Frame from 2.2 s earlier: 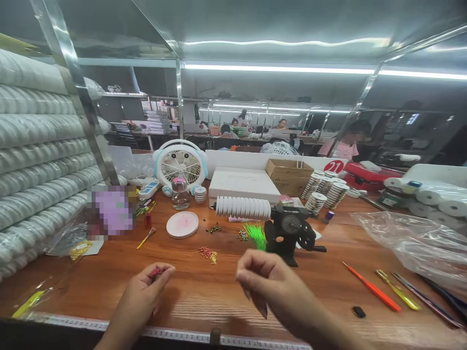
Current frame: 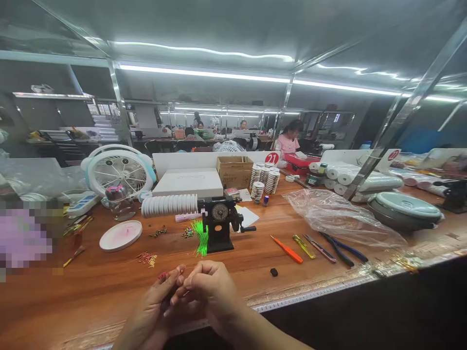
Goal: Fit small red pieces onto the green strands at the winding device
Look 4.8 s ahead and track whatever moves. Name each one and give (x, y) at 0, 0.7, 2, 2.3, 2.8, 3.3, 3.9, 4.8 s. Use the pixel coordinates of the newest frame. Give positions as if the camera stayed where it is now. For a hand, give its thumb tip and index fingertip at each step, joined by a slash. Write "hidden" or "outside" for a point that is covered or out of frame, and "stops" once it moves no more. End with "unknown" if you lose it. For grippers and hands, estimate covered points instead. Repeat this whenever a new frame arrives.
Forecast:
small red and gold fitting: (181, 269) (177, 272) (175, 273) (175, 273) (174, 273) (173, 273) (163, 271) (158, 271)
left hand: (181, 275)/(181, 270) (177, 278)/(178, 272) (177, 281)/(176, 274) (177, 283)/(176, 274) (175, 283)/(174, 273) (173, 283)/(172, 273) (159, 281)/(162, 270) (155, 280)/(157, 270)
right hand: (186, 282)/(194, 286) (182, 285)/(191, 288) (179, 291)/(187, 292) (178, 290)/(188, 293) (179, 288)/(188, 289) (176, 288)/(185, 290) (165, 287)/(176, 288) (164, 287)/(170, 288)

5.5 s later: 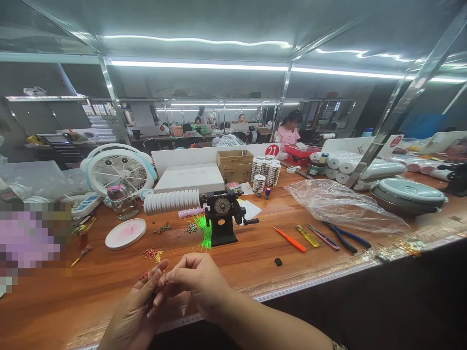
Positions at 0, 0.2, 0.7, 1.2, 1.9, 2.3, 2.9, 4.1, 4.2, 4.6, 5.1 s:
small red and gold fitting: (163, 265) (165, 270) (188, 256) (205, 247) (210, 244) (222, 240) (219, 241) hidden hidden hidden hidden
left hand: (162, 274)/(162, 265) (168, 274)/(166, 273) (188, 253)/(182, 265) (214, 262)/(207, 262) (211, 238)/(207, 242) (224, 232)/(218, 239) (223, 239)/(220, 246) (216, 251)/(214, 262) (213, 253)/(211, 263) (208, 248)/(205, 256) (214, 239)/(211, 244)
right hand: (167, 279)/(172, 283) (167, 271)/(168, 280) (192, 258)/(195, 260) (206, 243)/(208, 251) (215, 242)/(217, 247) (225, 243)/(226, 244) (223, 243)/(226, 246) (209, 248)/(214, 257) (210, 250)/(214, 260) (215, 250)/(218, 256) (225, 245)/(224, 247)

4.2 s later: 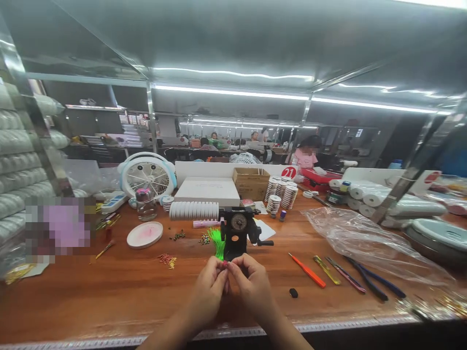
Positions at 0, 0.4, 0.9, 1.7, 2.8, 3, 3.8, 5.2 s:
left hand: (231, 266)/(228, 275) (228, 259)/(222, 267) (234, 252)/(229, 256) (236, 253)/(230, 257) (237, 270)/(232, 276) (234, 269)/(229, 276) (239, 255)/(233, 264) (238, 262)/(233, 271)
right hand: (228, 262)/(230, 273) (233, 263)/(234, 270) (245, 260)/(243, 261) (245, 258)/(243, 262) (228, 261)/(229, 270) (228, 264)/(230, 272) (248, 263)/(247, 269) (235, 258)/(235, 264)

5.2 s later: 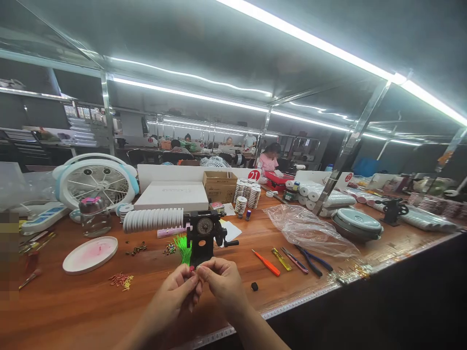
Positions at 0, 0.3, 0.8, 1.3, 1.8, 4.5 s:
left hand: (201, 272)/(196, 281) (200, 271)/(197, 282) (202, 267)/(195, 277) (198, 270)/(196, 278) (200, 266)/(195, 274) (148, 311)/(142, 319)
right hand: (198, 268)/(198, 274) (197, 268)/(200, 277) (211, 270)/(206, 277) (209, 270)/(206, 275) (204, 269)/(204, 280) (210, 290)/(209, 296)

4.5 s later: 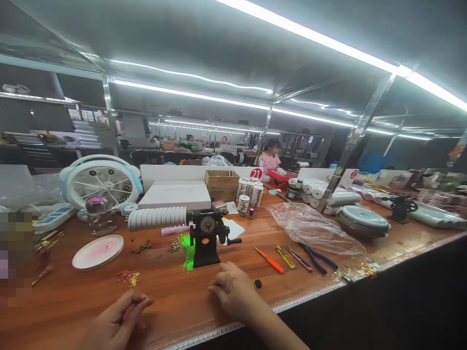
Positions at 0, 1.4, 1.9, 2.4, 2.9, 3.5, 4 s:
small black and brass fitting: hidden hidden (177, 279) (199, 260) (199, 262) (199, 267) (194, 275)
left hand: (153, 307)/(148, 315) (138, 236)/(135, 234) (175, 279)/(179, 285) (196, 263)/(197, 260) (196, 264)/(198, 263) (199, 264)/(191, 286) (194, 274)/(194, 285)
right hand: (214, 287)/(212, 292) (204, 276)/(204, 286) (196, 266)/(200, 274) (213, 256)/(212, 263) (205, 266)/(209, 274) (202, 274)/(207, 279) (196, 277)/(201, 295)

